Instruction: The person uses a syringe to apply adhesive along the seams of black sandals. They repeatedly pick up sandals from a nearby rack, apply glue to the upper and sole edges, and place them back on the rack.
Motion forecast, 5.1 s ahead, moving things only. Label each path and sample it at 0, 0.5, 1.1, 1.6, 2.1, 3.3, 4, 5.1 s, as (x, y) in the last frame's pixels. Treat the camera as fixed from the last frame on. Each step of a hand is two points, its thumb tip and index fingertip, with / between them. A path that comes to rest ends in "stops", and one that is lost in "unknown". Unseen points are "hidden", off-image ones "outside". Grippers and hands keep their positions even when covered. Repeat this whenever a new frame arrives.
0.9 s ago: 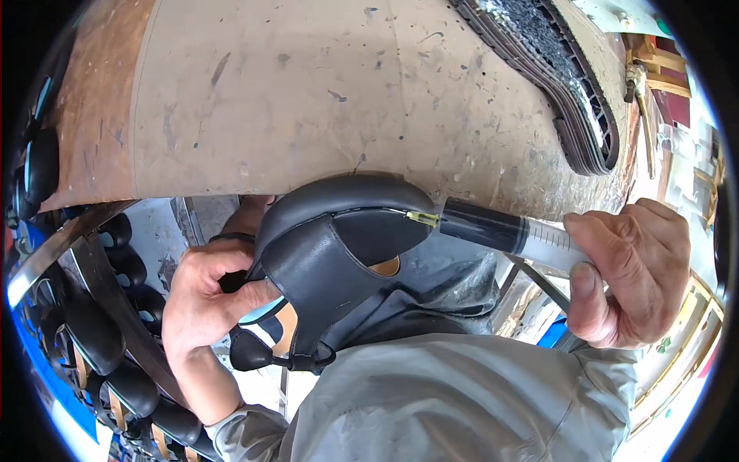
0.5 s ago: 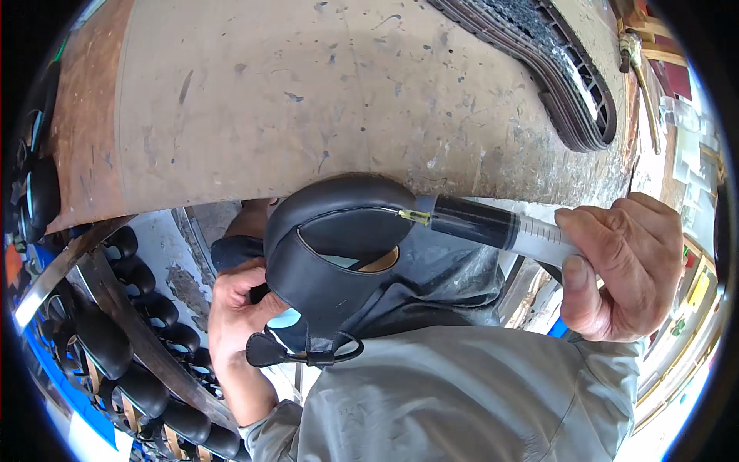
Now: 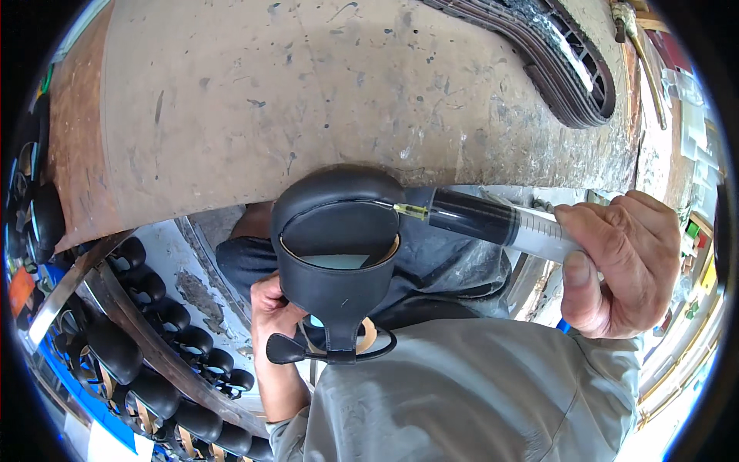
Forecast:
black platform sandal: (337, 260) (338, 262) (336, 262) (334, 262) (327, 261) (341, 253) (344, 260) (378, 241)
glue syringe: (497, 224) (505, 227) (506, 248) (508, 266) (508, 285) (502, 294) (509, 313) (618, 262)
left hand: (318, 301)/(314, 284) (311, 288)/(319, 278) (319, 293)/(325, 277) (326, 288)/(339, 264) (338, 284)/(361, 257) (389, 285)/(427, 255) (382, 287)/(426, 272) (389, 286)/(417, 263)
right hand: (564, 258)/(574, 215) (572, 263)/(579, 221) (566, 284)/(573, 245) (567, 286)/(571, 252) (561, 304)/(564, 272) (549, 322)/(556, 290) (555, 336)/(561, 308) (628, 291)/(616, 265)

